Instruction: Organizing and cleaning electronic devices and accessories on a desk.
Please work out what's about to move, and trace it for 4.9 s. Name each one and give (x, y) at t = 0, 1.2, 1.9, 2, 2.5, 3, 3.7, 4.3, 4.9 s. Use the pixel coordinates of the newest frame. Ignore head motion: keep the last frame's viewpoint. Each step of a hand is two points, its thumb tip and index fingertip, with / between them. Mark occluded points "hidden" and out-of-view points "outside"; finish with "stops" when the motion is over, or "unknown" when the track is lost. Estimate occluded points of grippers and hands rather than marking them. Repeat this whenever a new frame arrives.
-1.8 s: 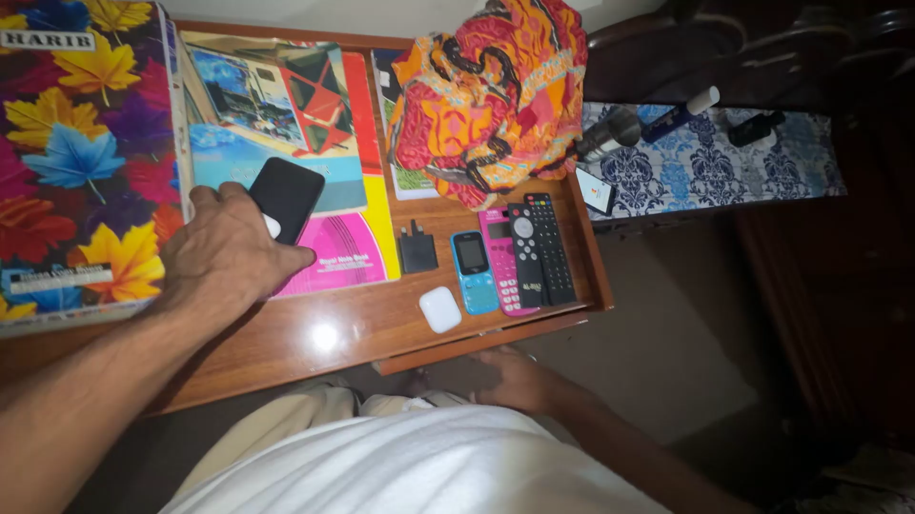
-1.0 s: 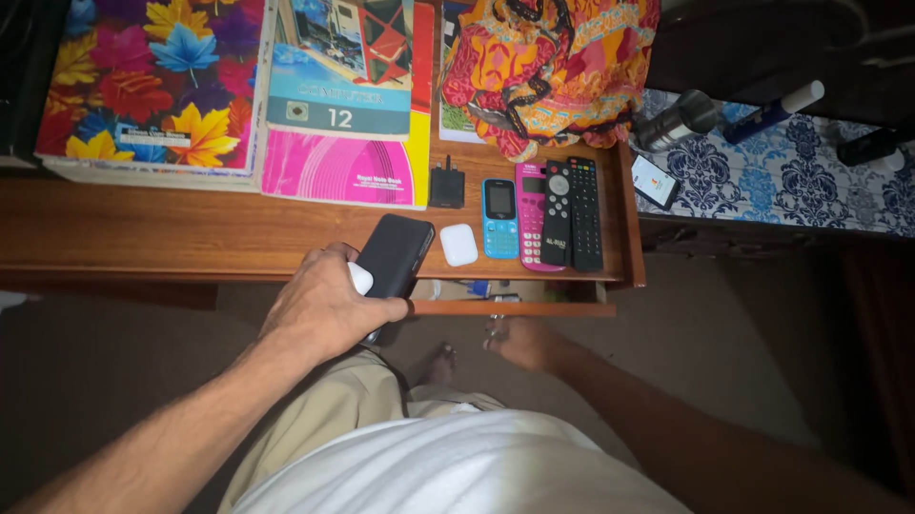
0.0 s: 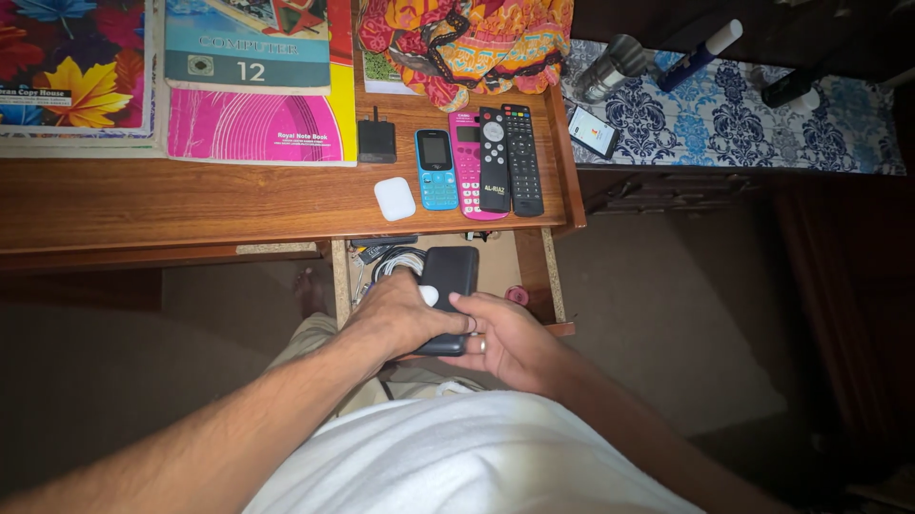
black power bank: (448, 297) (477, 275) (464, 288) stops
white earbud case: (427, 296) (329, 302) (329, 290) (328, 289) (380, 289) (434, 287) (487, 268) stops
white earbud case: (395, 198) (395, 198) (395, 198) (395, 198) (395, 198) (395, 198) (395, 198) (395, 198) (345, 204)
left hand: (470, 329)/(418, 306) (352, 280)/(341, 292) (349, 265)/(337, 286) (347, 263)/(337, 284) (396, 265)/(378, 291) (430, 276)/(415, 296) (369, 289)/(369, 307) (361, 281)/(363, 277) (342, 210)/(336, 222)
right hand: (457, 298)/(447, 303) (496, 289)/(505, 288) (493, 298)/(494, 299) (492, 297)/(502, 304) (446, 291)/(437, 278) (446, 312)/(443, 271) (505, 290)/(509, 271) (420, 221)/(436, 206) (362, 246)/(364, 194)

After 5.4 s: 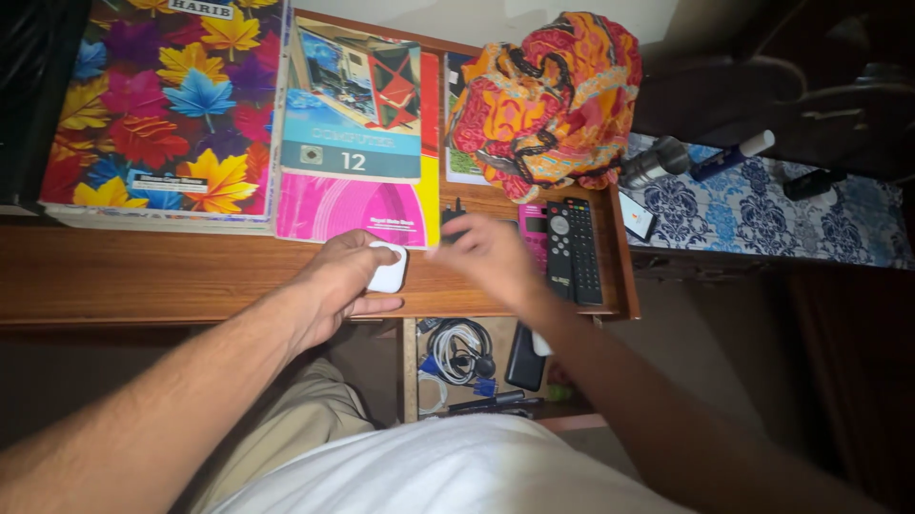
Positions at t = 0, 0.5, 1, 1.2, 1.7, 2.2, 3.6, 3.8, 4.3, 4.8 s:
white earbud case: (386, 267) (358, 228) (381, 219) (386, 212) (354, 221) (347, 225) (370, 224) (385, 213) (418, 201) (443, 202)
orange and red patterned cloth: (548, 104) (548, 104) (548, 104) (548, 104) (548, 104) (548, 104) (548, 104) (559, 110) (563, 112) (560, 118)
white earbud: hidden hidden hidden (397, 209) (416, 216) hidden (421, 208) (421, 208) hidden hidden
white earbud: hidden hidden hidden hidden hidden (361, 217) (406, 201) (406, 201) hidden hidden
left hand: (396, 254)/(393, 254) (360, 197)/(371, 206) (375, 197)/(381, 208) (375, 194)/(390, 204) (339, 201)/(357, 212) (333, 204)/(351, 215) (361, 189)/(377, 217) (393, 229)/(390, 219) (424, 218)/(422, 211) (444, 187)/(451, 191)
right hand: (433, 255)/(443, 235) (431, 156)/(436, 160) (393, 218)/(408, 210) (400, 212)/(411, 204) (424, 204)/(435, 216) (366, 228)/(382, 228) (518, 183)/(517, 196) (527, 176)/(539, 184) (512, 157)/(520, 162) (453, 219)/(458, 179)

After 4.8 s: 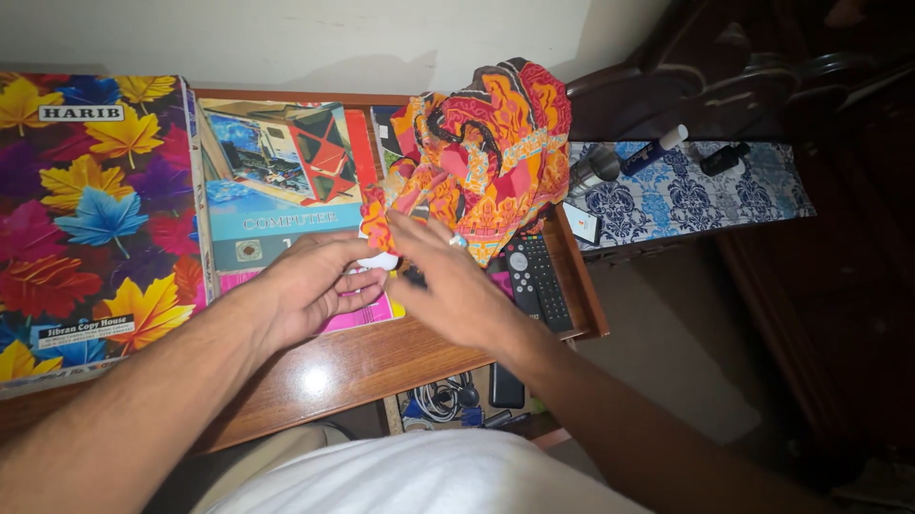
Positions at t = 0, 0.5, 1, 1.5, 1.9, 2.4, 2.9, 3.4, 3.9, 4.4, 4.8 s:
white earbud case: (377, 260) (402, 254) (395, 265) (392, 272) (385, 243) (367, 236) (404, 232) (385, 238) (381, 227) (374, 222) (378, 230)
orange and red patterned cloth: (479, 160) (488, 155) (487, 156) (491, 153) stops
left hand: (375, 243)/(383, 244) (392, 236)/(404, 242) (382, 251)/(387, 251) (379, 259)/(381, 254) (372, 233)/(379, 232) (353, 229)/(366, 225) (395, 219)/(407, 217) (369, 222)/(383, 216) (367, 197)/(408, 210) (357, 198)/(391, 221) (366, 188)/(402, 218)
right hand: (391, 283)/(388, 237) (401, 267)/(401, 224) (391, 280)/(394, 234) (390, 285)/(388, 226) (405, 252)/(398, 216) (390, 254)/(390, 224) (461, 205)/(468, 191) (394, 229)/(384, 216) (409, 241)/(407, 205) (394, 240)/(398, 208) (368, 251)/(368, 206)

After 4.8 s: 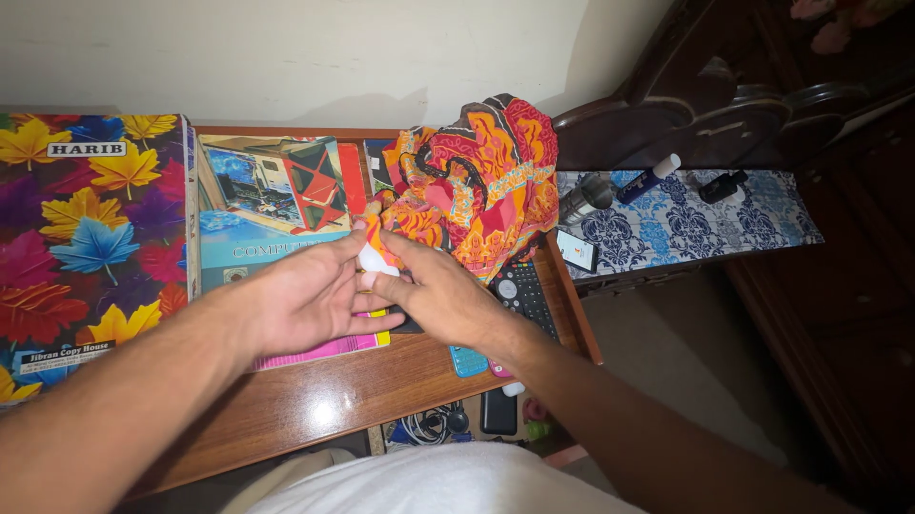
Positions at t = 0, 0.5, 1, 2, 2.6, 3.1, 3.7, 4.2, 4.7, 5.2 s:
white earbud case: (376, 260) (344, 243) (260, 296) (256, 316) stops
white earbud: hidden hidden (357, 296) (357, 296) (357, 296) (357, 296) (357, 296) (376, 291) (394, 286) hidden
white earbud: hidden hidden (336, 291) (354, 297) (372, 288) (392, 279) (304, 294) (297, 297) (285, 303) (285, 303)
left hand: (366, 220)/(400, 249) (338, 218)/(351, 231) (260, 277)/(270, 280) (330, 300)/(331, 298) (394, 278)/(399, 273) (392, 276)/(396, 272) (294, 283)/(298, 275) (363, 296)/(359, 283) (404, 302)/(386, 296) (397, 295)/(400, 268)
right hand: (366, 281)/(369, 237) (400, 254)/(408, 241) (439, 236)/(463, 214) (487, 247)/(474, 244) (412, 279)/(401, 254) (423, 265)/(431, 242) (483, 260)/(490, 252) (471, 275)/(477, 268) (455, 279)/(454, 266) (417, 307)/(413, 275)

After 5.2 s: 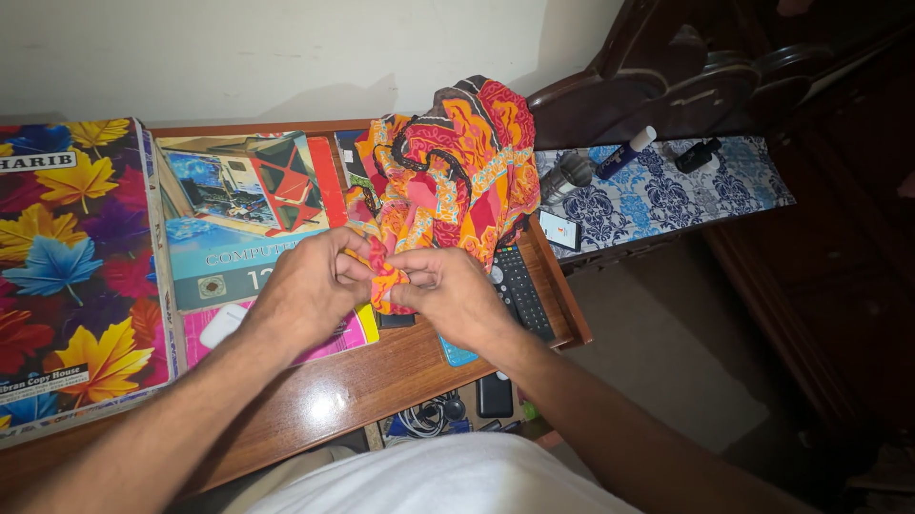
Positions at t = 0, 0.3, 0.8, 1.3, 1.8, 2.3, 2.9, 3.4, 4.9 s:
white earbud case: (223, 327) (223, 327) (223, 327) (223, 327) (223, 327) (223, 327) (223, 327) (223, 327) (264, 328)
orange and red patterned cloth: (448, 183) (444, 180) (444, 178) (439, 176) (446, 175) (443, 171) (436, 170) (422, 177) (429, 179)
white earbud: hidden hidden hidden (357, 254) (365, 254) (368, 272) (282, 310) (329, 337) (374, 229)
left hand: (368, 288)/(370, 259) (372, 268)/(365, 248) (353, 255)/(346, 247) (355, 253)/(346, 244) (358, 256)/(361, 250) (350, 259)/(351, 247) (264, 310)/(266, 299) (316, 343)/(320, 336) (293, 355)/(241, 305)
right hand: (391, 298)/(385, 266) (401, 276)/(399, 256) (377, 282)/(380, 251) (379, 275)/(382, 247) (385, 272)/(391, 252) (396, 253)/(395, 242) (395, 241)/(400, 227) (343, 309)/(348, 295) (391, 228)/(390, 226)

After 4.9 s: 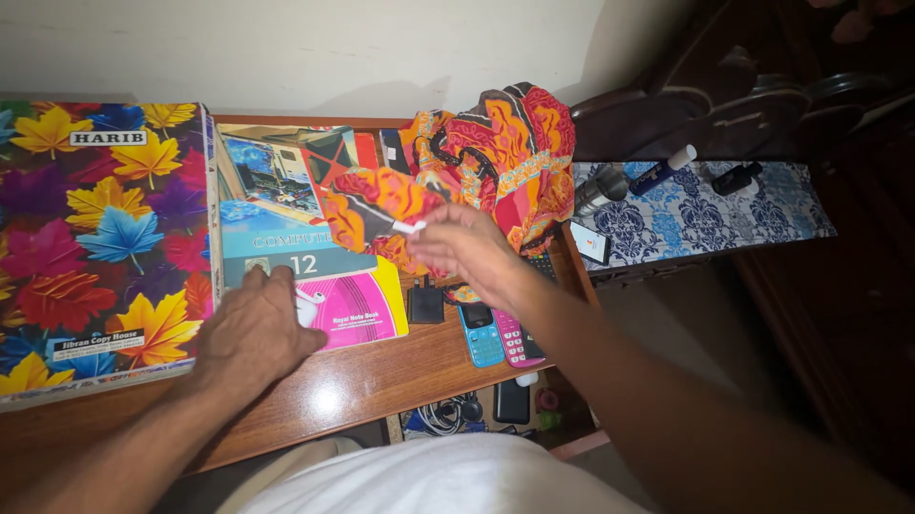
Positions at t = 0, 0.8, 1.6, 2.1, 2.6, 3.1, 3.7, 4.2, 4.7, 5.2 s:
white earbud case: (303, 308) (406, 304) (439, 288) (438, 282) (298, 318) (260, 327) (352, 312) (432, 322) (475, 335) (487, 352)
white earbud: (409, 226) (460, 309) (465, 295) (449, 298) hidden hidden hidden hidden hidden hidden
white earbud: (312, 297) (312, 297) (312, 297) (312, 297) (302, 291) (296, 288) (374, 314) hidden hidden hidden
left hand: (323, 338)/(279, 287) (403, 285)/(412, 289) (433, 274)/(450, 280) (432, 262)/(453, 273) (301, 295)/(312, 301) (264, 303)/(283, 305) (352, 295)/(364, 296) (430, 302)/(439, 310) (459, 309)/(472, 328) (472, 326)/(480, 351)
right hand: (424, 227)/(422, 225) (477, 312)/(473, 307) (479, 284)/(479, 285) (454, 298)/(467, 288) (376, 313)/(370, 297) (342, 305)/(337, 290) (399, 322)/(395, 311) (450, 333)/(449, 306) (470, 337)/(480, 323) (475, 391)/(491, 328)

